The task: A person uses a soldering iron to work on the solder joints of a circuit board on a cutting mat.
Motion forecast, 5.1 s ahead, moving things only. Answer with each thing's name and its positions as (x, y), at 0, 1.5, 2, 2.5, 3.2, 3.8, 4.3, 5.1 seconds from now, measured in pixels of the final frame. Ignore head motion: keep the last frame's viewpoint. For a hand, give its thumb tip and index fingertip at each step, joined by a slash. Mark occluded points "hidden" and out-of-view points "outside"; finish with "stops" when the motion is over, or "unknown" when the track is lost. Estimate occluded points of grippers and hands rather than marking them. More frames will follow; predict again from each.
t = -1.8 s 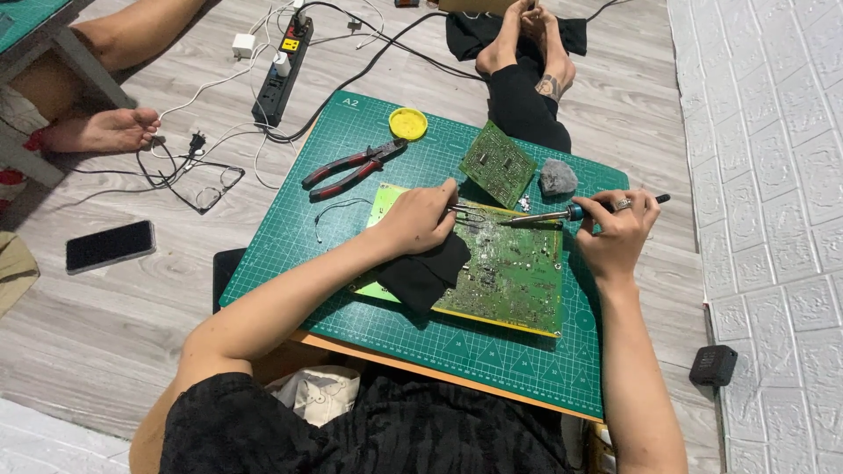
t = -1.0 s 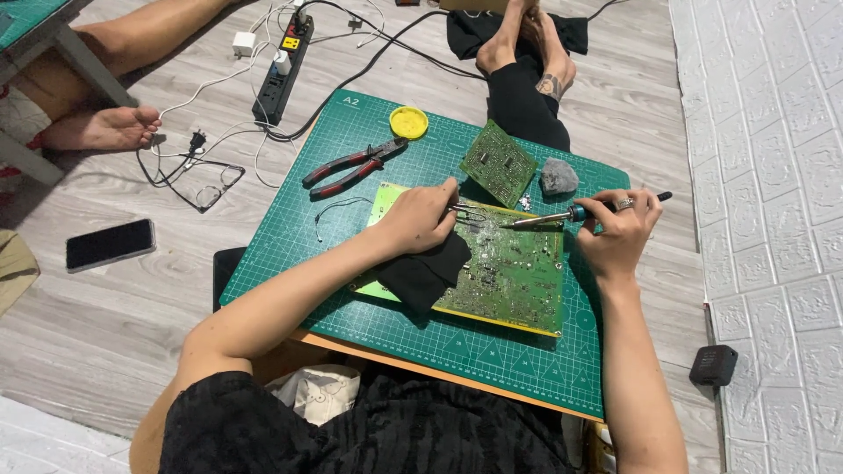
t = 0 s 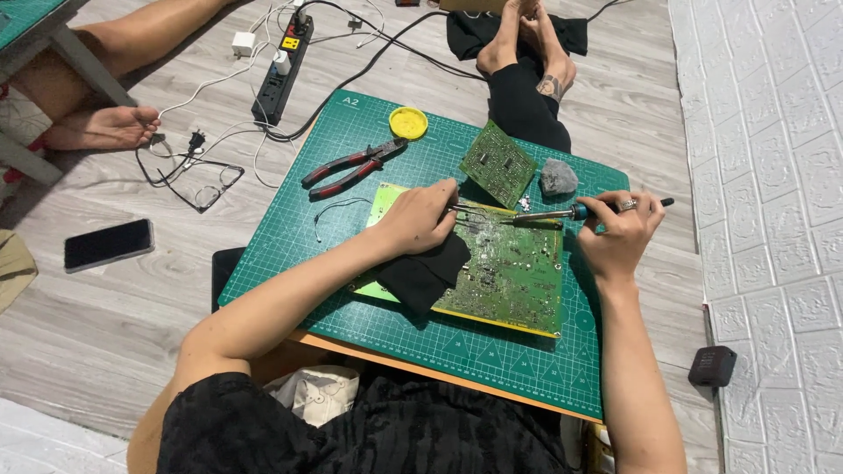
soldering iron with teal handle: (582, 212) (579, 208) (579, 206) (583, 202) (564, 212) stops
metal tweezers: (461, 209) (483, 226) (483, 226) (483, 226) (462, 218) (467, 217) stops
left hand: (452, 213)/(449, 202) outside outside (461, 236)/(478, 200) (445, 214)/(443, 208) (445, 209)/(445, 208) (446, 199)/(452, 199) (442, 197)/(466, 190)
right hand: (594, 218)/(578, 201) (587, 226)/(586, 210) (587, 225)/(585, 208) (587, 215)/(587, 200) (576, 212)/(566, 203) (577, 218)/(565, 211) stops

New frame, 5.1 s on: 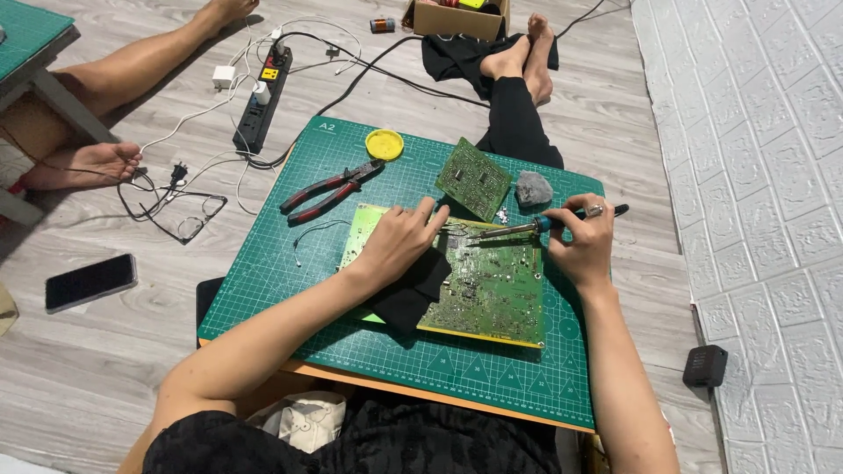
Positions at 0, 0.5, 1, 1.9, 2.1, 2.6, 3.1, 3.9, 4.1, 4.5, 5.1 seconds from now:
left hand: (423, 212)/(446, 204) (424, 213)/(442, 207) (426, 216)/(433, 213) (427, 217)/(428, 220) (427, 217)/(433, 216) (429, 219)/(434, 215) (431, 218)/(435, 216) (434, 221)/(432, 223) stops

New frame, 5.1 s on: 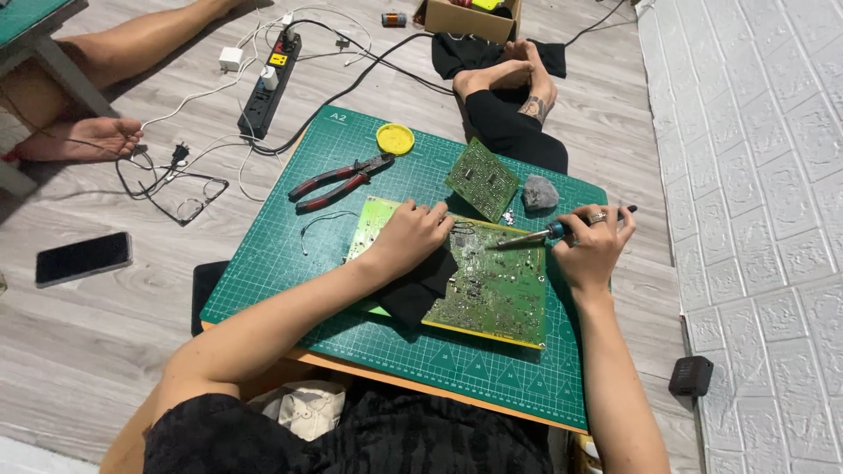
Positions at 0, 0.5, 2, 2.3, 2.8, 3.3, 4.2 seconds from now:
soldering iron with teal handle: (560, 230) (562, 227) (575, 222) (577, 223) (580, 222) (562, 223) (556, 228)
right hand: (571, 235)/(557, 221) (574, 236)/(558, 221) (574, 242)/(595, 213) (576, 244)/(599, 210) (585, 242)/(597, 207) (569, 224)/(559, 212) (564, 229)/(550, 219)

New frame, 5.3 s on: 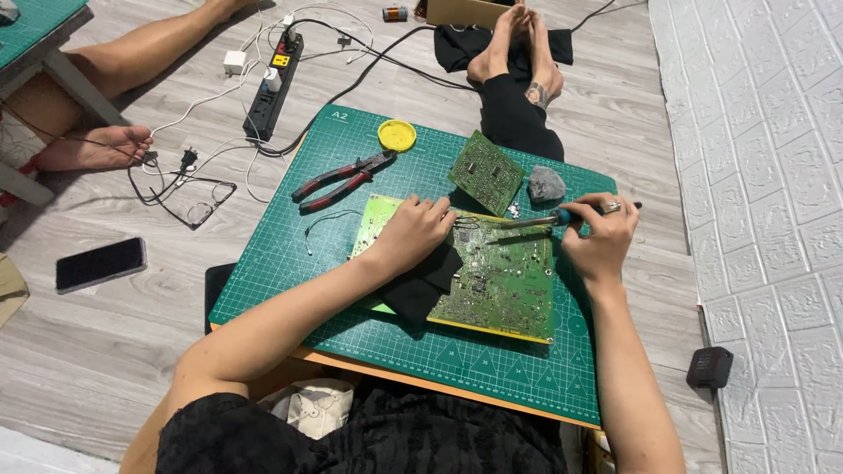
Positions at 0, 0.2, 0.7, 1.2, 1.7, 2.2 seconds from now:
soldering iron with teal handle: (562, 217) (576, 214) stops
metal tweezers: (462, 220) (462, 220) (460, 222) (462, 220) (462, 221) (444, 224)
left hand: (443, 213)/(441, 213) (443, 213)/(441, 213) (442, 211)/(440, 213) (444, 213)/(441, 212) (446, 213)/(443, 212) (297, 159)/(306, 169)
right hand: (578, 223)/(562, 209) (583, 224)/(573, 207) (587, 230)/(586, 211) (582, 228)/(594, 202) (576, 231)/(605, 198) (588, 197)/(587, 214)

